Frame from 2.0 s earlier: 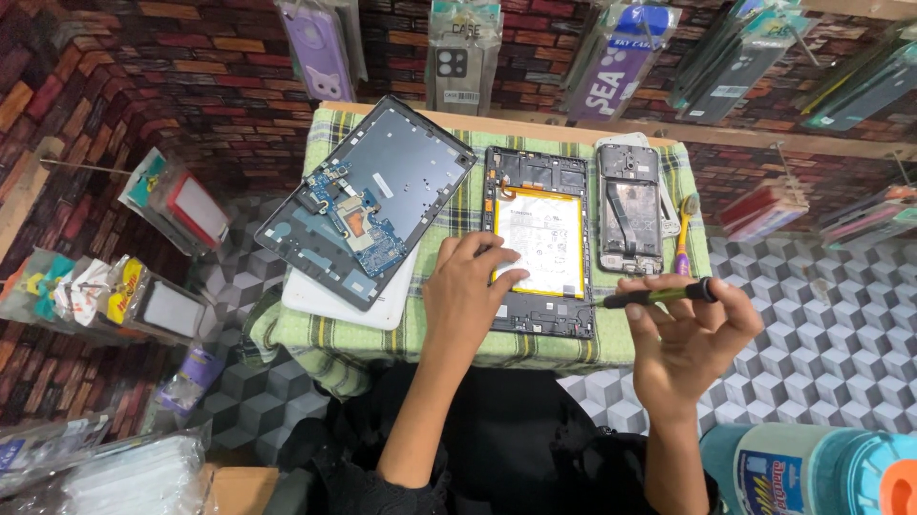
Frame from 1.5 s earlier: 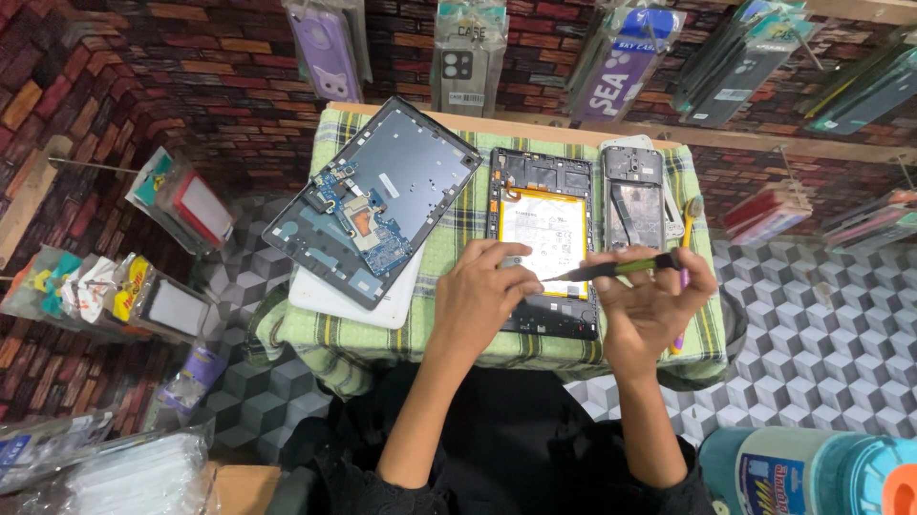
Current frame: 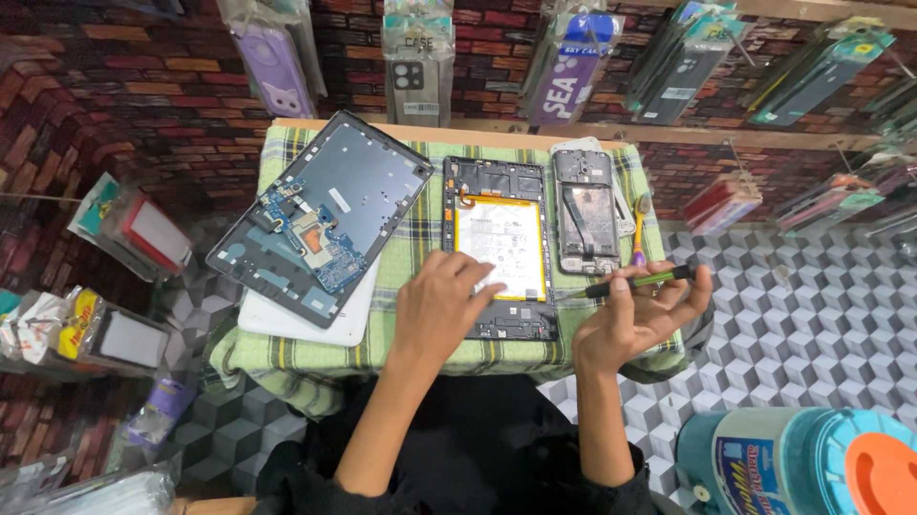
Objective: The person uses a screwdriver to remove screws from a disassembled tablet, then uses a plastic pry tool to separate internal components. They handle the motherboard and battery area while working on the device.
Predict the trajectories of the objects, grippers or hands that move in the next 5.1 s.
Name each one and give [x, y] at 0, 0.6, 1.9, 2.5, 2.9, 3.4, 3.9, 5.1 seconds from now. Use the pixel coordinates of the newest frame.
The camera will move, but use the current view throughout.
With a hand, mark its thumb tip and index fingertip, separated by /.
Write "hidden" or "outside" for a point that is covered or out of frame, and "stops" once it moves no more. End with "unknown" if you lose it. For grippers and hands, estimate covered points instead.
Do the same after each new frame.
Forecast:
green and black precision screwdriver: [635, 282] [619, 289] [618, 289] [589, 288] [591, 286] [601, 285] [610, 286] [598, 284]
left hand: [502, 286]/[492, 269] [509, 350]/[498, 290] [512, 349]/[500, 290] [513, 346]/[501, 289] [513, 345]/[501, 288] [513, 345]/[501, 288] [513, 345]/[501, 288] [512, 344]/[511, 314]
right hand: [621, 281]/[705, 273] [603, 287]/[675, 272] [602, 289]/[674, 273] [572, 309]/[613, 273] [587, 291]/[625, 258] [600, 295]/[640, 259] [590, 301]/[648, 267] [583, 301]/[629, 262]

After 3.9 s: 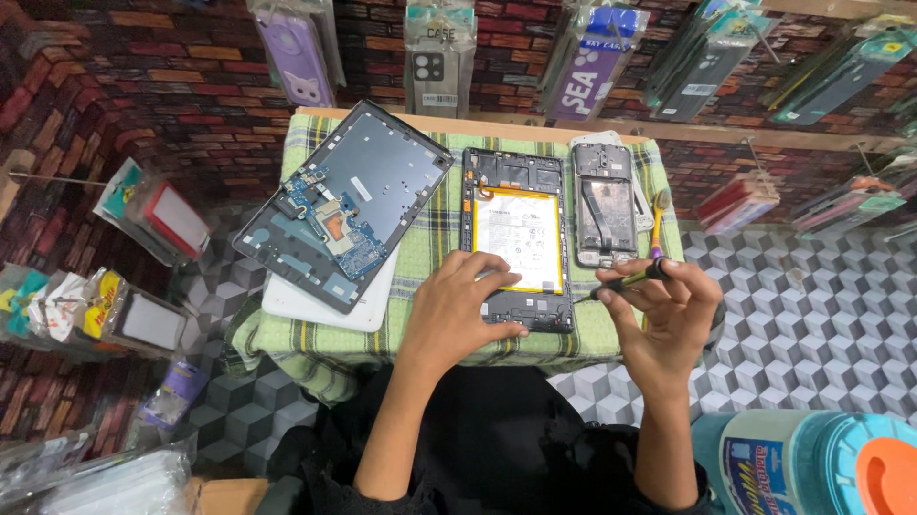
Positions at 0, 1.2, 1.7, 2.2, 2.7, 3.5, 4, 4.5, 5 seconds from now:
green and black precision screwdriver: [625, 282] [612, 280] [607, 276] [614, 279] [615, 280] [612, 284] [604, 282] stops
left hand: [525, 338]/[514, 281] [524, 337]/[524, 308] [524, 340]/[523, 308] [523, 339]/[524, 308] [525, 342]/[530, 301] [531, 347]/[545, 310] stops
right hand: [604, 297]/[664, 264] [597, 296]/[645, 258] [592, 297]/[642, 258] [591, 294]/[653, 254] [591, 298]/[650, 259] [594, 299]/[651, 258] [594, 292]/[641, 261] [607, 290]/[637, 255] [589, 290]/[635, 250]

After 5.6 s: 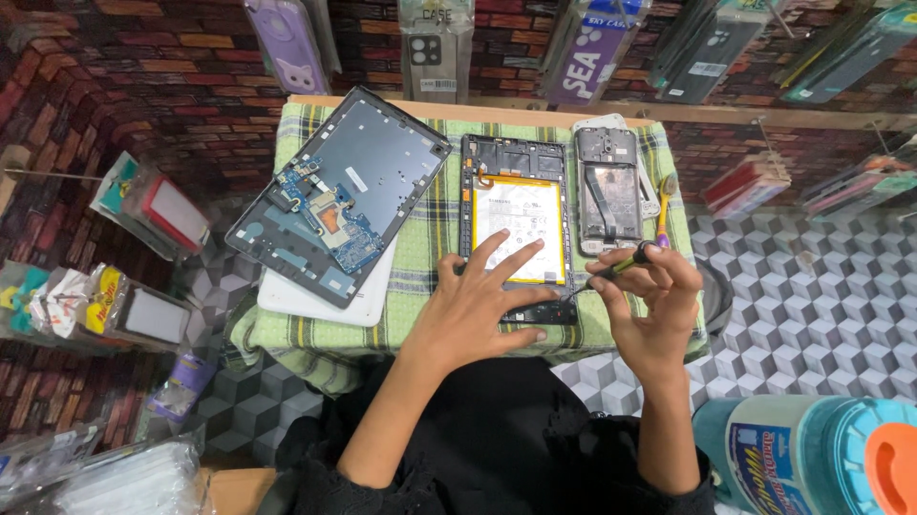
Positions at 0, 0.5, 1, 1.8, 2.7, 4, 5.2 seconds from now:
green and black precision screwdriver: [613, 270] [616, 269] [615, 267] [624, 266] [594, 258] [622, 240] [632, 261]
left hand: [540, 341]/[546, 297] [537, 342]/[546, 298] [538, 343]/[547, 297] [542, 344]/[548, 297] [509, 293]/[500, 289] [486, 325]/[465, 262] [527, 331]/[508, 280]
right hand: [597, 281]/[649, 248] [597, 283]/[654, 249] [602, 283]/[650, 247] [607, 280]/[657, 239] [568, 269]/[648, 230] [598, 230]/[602, 228] [621, 249]/[621, 251]

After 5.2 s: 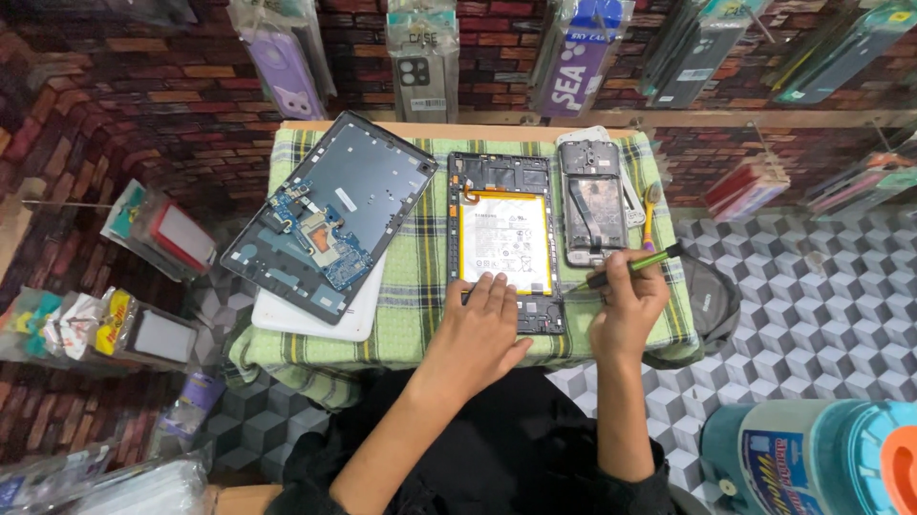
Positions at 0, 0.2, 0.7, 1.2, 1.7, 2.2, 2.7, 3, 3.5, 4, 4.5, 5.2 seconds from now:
green and black precision screwdriver: [628, 267] [638, 285] [644, 300] [643, 314] [649, 344] [621, 381] [619, 379] [587, 386] [581, 386] [569, 409] [565, 375] [601, 374]
black plastic tablet speaker cover: [533, 315] [533, 315] [533, 315] [533, 315] [533, 315] [533, 315] [533, 315] [533, 315] [510, 312] [508, 318] [515, 307] [527, 327]
left hand: [525, 341]/[505, 290] [525, 336]/[507, 292] [524, 338]/[510, 293] [522, 336]/[508, 291] [523, 336]/[508, 289] [524, 336]/[509, 288] [520, 333]/[508, 289] [486, 303]/[486, 270] [466, 287]/[475, 264] [455, 292]/[476, 262] [516, 332]/[507, 293] [506, 319]/[503, 294]
right hand: [616, 256]/[616, 258] [626, 277]/[626, 277] [632, 294]/[632, 294] [624, 310]/[627, 307] [632, 337]/[634, 331] [587, 369]/[598, 368] [592, 372]/[597, 365] [562, 362]/[560, 351] [555, 356]/[560, 347] [539, 381]/[544, 374] [539, 356]/[540, 349] [570, 336]/[584, 318]

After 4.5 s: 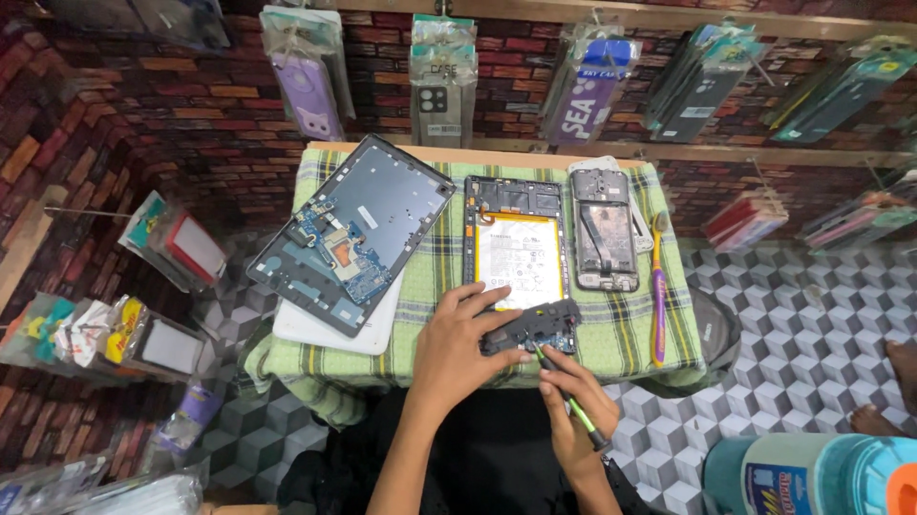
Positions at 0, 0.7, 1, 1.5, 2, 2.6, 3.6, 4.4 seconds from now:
green and black precision screwdriver: [570, 399] [607, 398] [633, 377] [601, 320] [597, 318] [601, 315] [607, 319] [612, 318]
black plastic tablet speaker cover: [530, 326] [538, 346] [624, 274] [610, 246] [611, 249] [608, 247] [600, 248] [598, 252]
left hand: [522, 353]/[515, 315] [513, 340]/[511, 315] [509, 318]/[488, 273] [496, 310]/[491, 283] [515, 386]/[527, 371] [527, 340]/[535, 327] [500, 345]/[512, 312] [518, 332]/[512, 320]
right hand: [544, 379]/[546, 371] [575, 359]/[590, 342] [631, 319]/[634, 310] [603, 316]/[586, 281] [608, 310]/[589, 277] [603, 306]/[591, 276] [604, 303]/[596, 278] [604, 297]/[600, 279]

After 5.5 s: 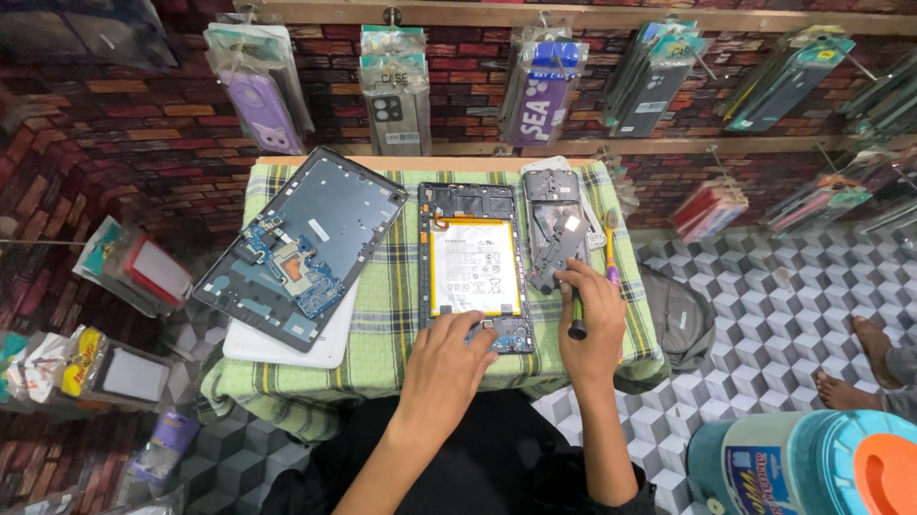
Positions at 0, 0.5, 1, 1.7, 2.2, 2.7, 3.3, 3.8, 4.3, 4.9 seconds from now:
green and black precision screwdriver: [577, 309] [613, 308] [585, 300] [594, 308] [621, 298] [619, 295] [617, 292] [604, 301] [592, 319] [603, 318]
left hand: [494, 357]/[492, 332] [496, 356]/[492, 333] [495, 358]/[493, 335] [502, 361]/[505, 330] [517, 358]/[518, 330] [517, 357]/[518, 332] [518, 363]/[513, 335] [467, 340]/[472, 312] [454, 348]/[462, 314] [451, 334]/[451, 317]
right hand: [567, 291]/[563, 275] [591, 314]/[588, 303] [554, 317]/[554, 310] [559, 323]/[560, 316] [590, 300]/[588, 293] [587, 293]/[584, 287] [587, 288]/[585, 282] [573, 307]/[571, 303] [553, 336]/[556, 330] [569, 331]/[567, 323]

